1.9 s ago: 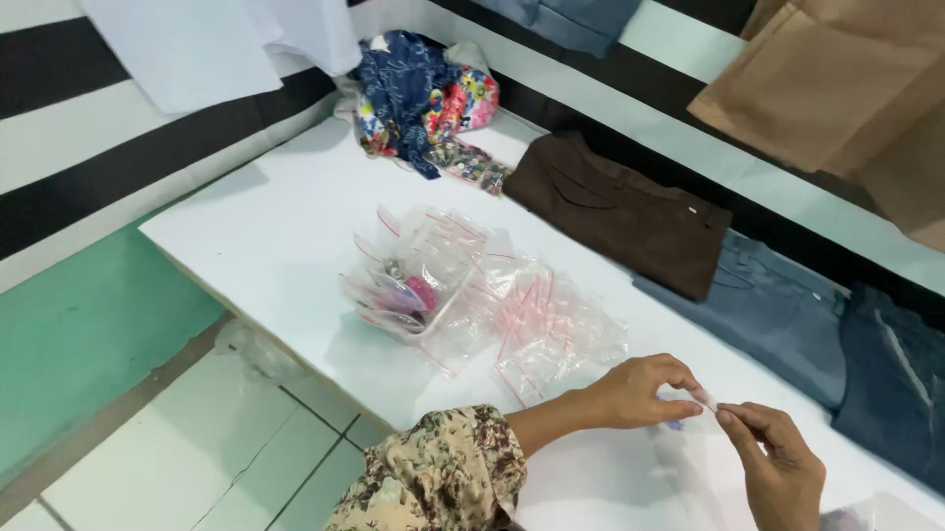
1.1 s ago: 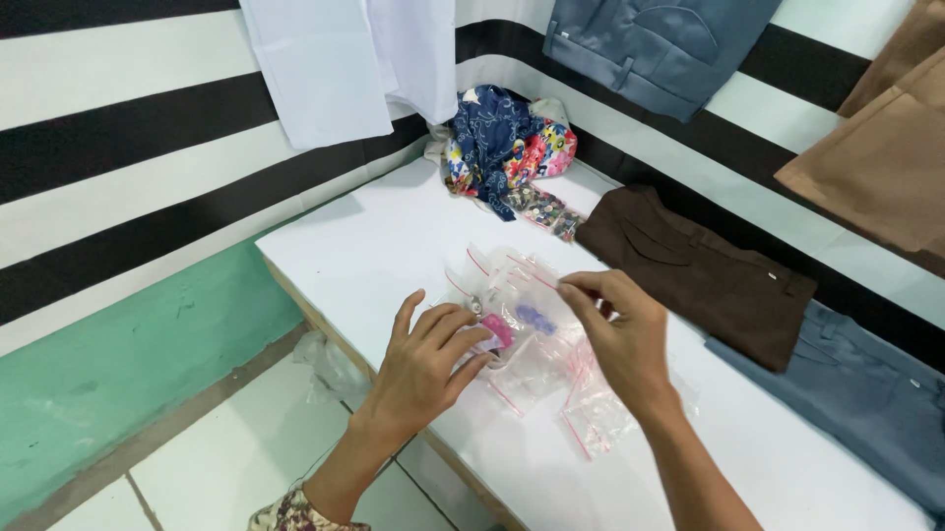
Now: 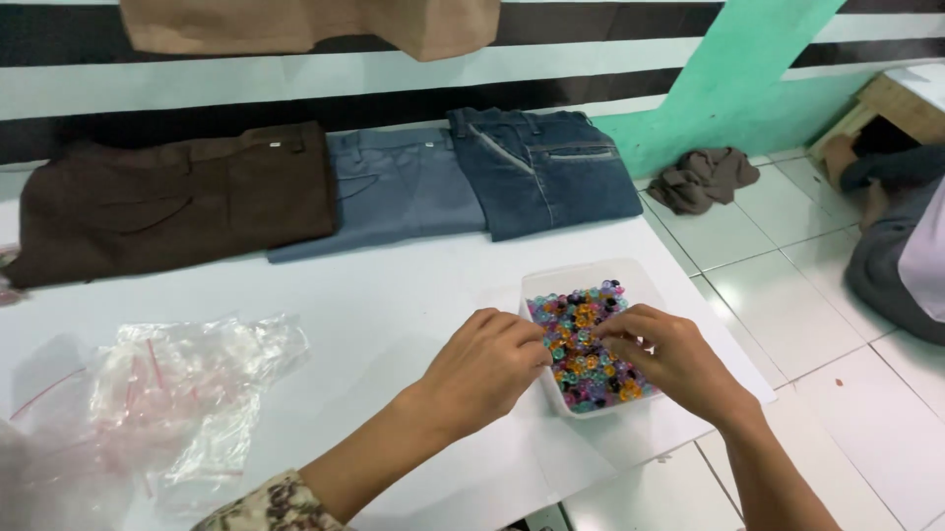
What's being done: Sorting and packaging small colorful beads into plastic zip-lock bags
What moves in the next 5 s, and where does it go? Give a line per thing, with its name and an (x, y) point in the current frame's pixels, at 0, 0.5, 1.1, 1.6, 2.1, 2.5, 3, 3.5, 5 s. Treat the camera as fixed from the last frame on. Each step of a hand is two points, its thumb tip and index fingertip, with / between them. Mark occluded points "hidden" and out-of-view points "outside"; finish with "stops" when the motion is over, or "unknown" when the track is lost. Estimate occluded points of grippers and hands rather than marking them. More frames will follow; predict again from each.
teal bead: hidden hidden hidden hidden hidden hidden hidden (508, 359) (390, 436)
left hand: (527, 360)/(533, 367) (544, 342)/(546, 344) (509, 336)/(507, 328) (378, 405)/(377, 397) (467, 365)/(468, 354) (574, 364)/(576, 366) (571, 355)/(577, 357) (506, 362)/(500, 358) (579, 368)/(580, 369)
right hand: (609, 344)/(594, 336) (591, 345)/(584, 342) (554, 333)/(550, 323) (409, 388)/(404, 383) (513, 367)/(507, 362) (613, 365)/(610, 362) (604, 363)/(605, 358) (583, 351)/(576, 333) (620, 382)/(606, 373)

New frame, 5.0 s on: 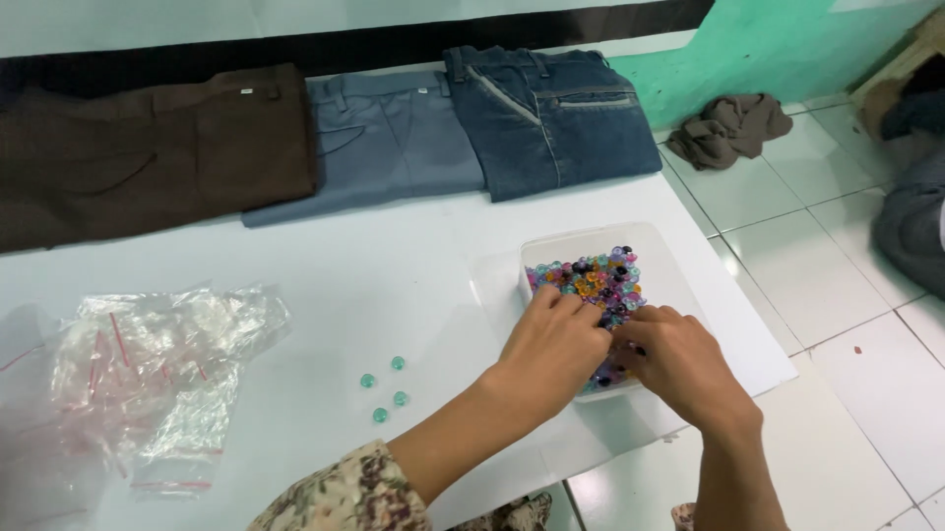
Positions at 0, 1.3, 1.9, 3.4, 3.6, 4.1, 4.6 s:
left hand: (585, 348)/(587, 350) (357, 419)/(359, 409) (378, 439)/(381, 419) (547, 317)/(554, 306) (545, 310)/(553, 306) (551, 305)/(558, 305) (376, 308)/(398, 327)
right hand: (629, 361)/(615, 351) (437, 438)/(430, 421) (453, 519)/(446, 504) (587, 339)/(588, 332) (585, 333)/(588, 328) (599, 332)/(595, 317) (518, 353)/(515, 334)

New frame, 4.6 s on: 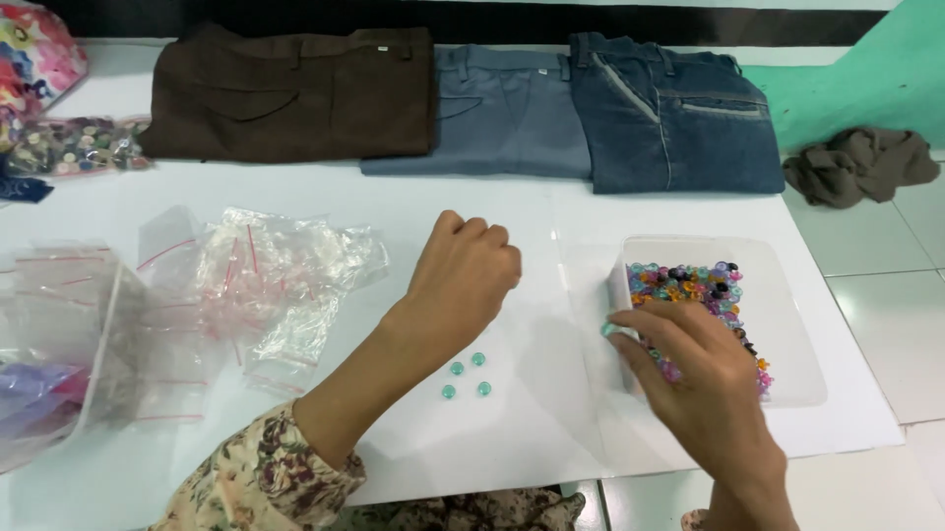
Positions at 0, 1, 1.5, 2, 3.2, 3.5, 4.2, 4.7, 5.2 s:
teal bead: (608, 330) (508, 319) (474, 315) stops
left hand: (473, 269)/(491, 292) (501, 301)/(496, 297) (654, 340)/(655, 344) (649, 338)/(656, 340) (460, 437)/(456, 426) (411, 419)/(408, 410) (291, 435)/(299, 432) (295, 433)/(302, 431) (373, 496)/(382, 494)
right hand: (617, 338)/(619, 319) (572, 330)/(562, 309) (672, 367)/(675, 358) (666, 369)/(674, 360) (495, 429)/(495, 415) (502, 411)/(497, 391) (334, 289)/(312, 250) (346, 282)/(334, 271) (340, 283)/(334, 285)

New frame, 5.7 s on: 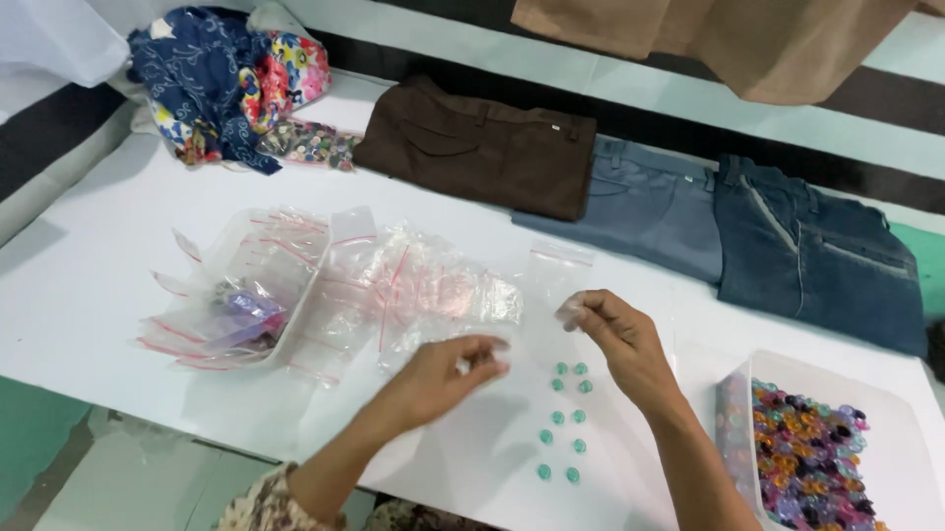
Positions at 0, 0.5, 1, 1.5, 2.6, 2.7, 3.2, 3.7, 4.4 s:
small clear zip bag with red seal: (557, 283) (566, 300) (544, 315) (546, 324) (555, 344) (553, 345) (558, 344) (556, 348) (538, 340)
left hand: (503, 367)/(508, 346) (559, 299)/(565, 294) (534, 313)/(538, 312) (536, 322)/(537, 319) (547, 346)/(549, 341) (546, 345)/(549, 341) (546, 343)/(546, 340) (549, 348)/(547, 344) (555, 375)/(561, 308)
right hand: (577, 310)/(564, 316) (610, 323)/(602, 315) (598, 320)/(592, 316) (613, 315)/(603, 310) (566, 344)/(566, 333) (562, 346)/(563, 335) (571, 345)/(570, 338) (568, 346)/(567, 343) (555, 367)/(553, 369)

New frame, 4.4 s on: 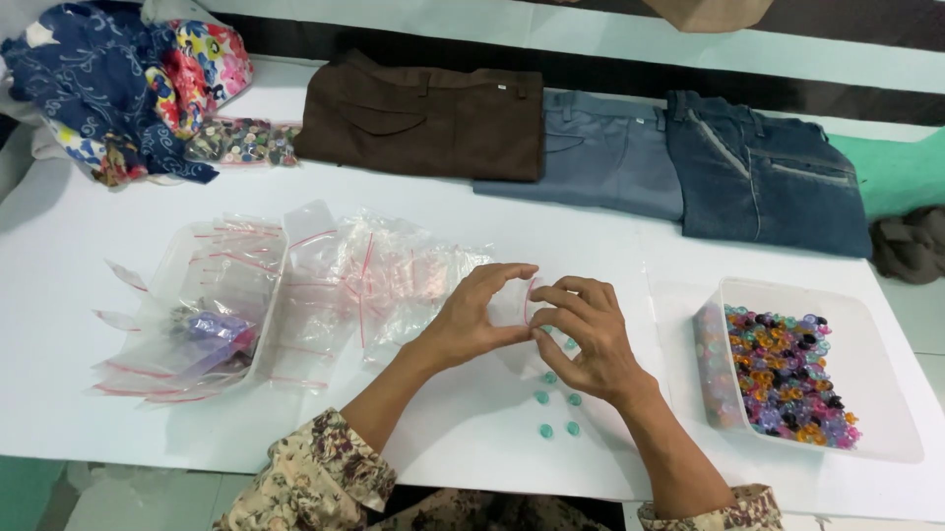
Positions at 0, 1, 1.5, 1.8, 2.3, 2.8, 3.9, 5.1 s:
teal bead: (566, 343) (566, 343) (566, 343) (566, 343) (560, 343) (562, 302) hidden hidden
left hand: (537, 335)/(533, 269) (536, 338)/(532, 292) (535, 337)/(532, 294) (537, 343)/(533, 294) (533, 339)/(527, 291) (534, 341)/(528, 293) (528, 332)/(523, 285) (539, 347)/(535, 299)
right hand: (536, 327)/(534, 329) (552, 336)/(546, 331) (549, 320)/(546, 298) (548, 314)/(543, 294) (541, 354)/(543, 332) (561, 311)/(560, 292) (557, 389)/(546, 366) (557, 327)/(556, 307)

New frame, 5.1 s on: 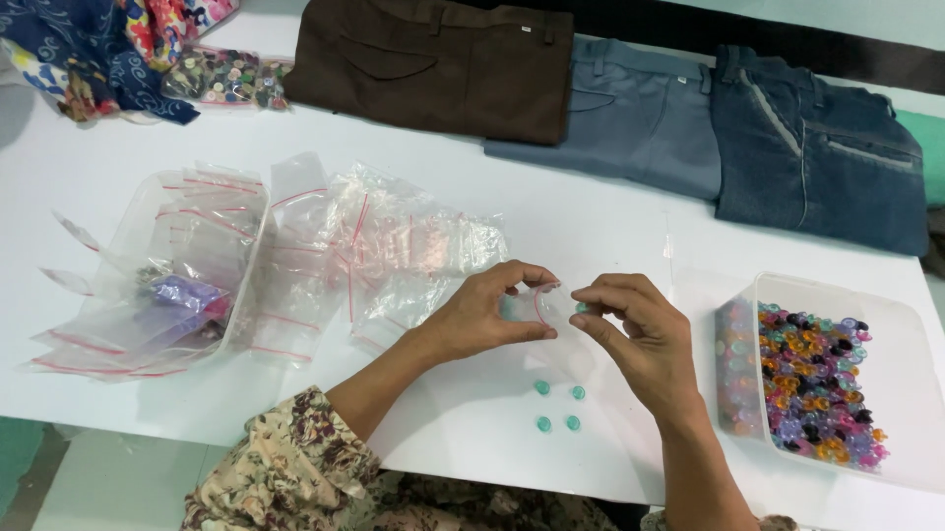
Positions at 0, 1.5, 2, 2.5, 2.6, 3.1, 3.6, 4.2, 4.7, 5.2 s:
small clear zip bag with red seal: (533, 305) (536, 309) (539, 309) (538, 310) (539, 312) (536, 313) (530, 307) (537, 300) (565, 293) (565, 296)
teal bead: (579, 392) (567, 313) hidden hidden hidden hidden hidden hidden hidden hidden
teal bead: (543, 423) (543, 423) (543, 423) (555, 383) (558, 375) (571, 330) hidden hidden hidden hidden
teal bead: (573, 423) (573, 423) (573, 423) (579, 384) (580, 376) (586, 333) hidden hidden hidden hidden
left hand: (554, 337)/(554, 283) (558, 340)/(561, 290) (557, 340)/(562, 289) (558, 342)/(564, 290) (558, 343)/(563, 291) (557, 346)/(563, 296) (553, 320)/(569, 284) (534, 264)/(576, 274) (551, 314)/(550, 308) (553, 315)/(554, 309)
right hand: (577, 319)/(578, 297) (575, 325)/(569, 298) (599, 357)/(592, 330) (535, 455)/(523, 446) (540, 443)/(531, 430) (572, 340)/(564, 320) (583, 310)/(578, 284) (546, 323)/(550, 313) (560, 303)/(563, 307) (561, 309)/(569, 270)

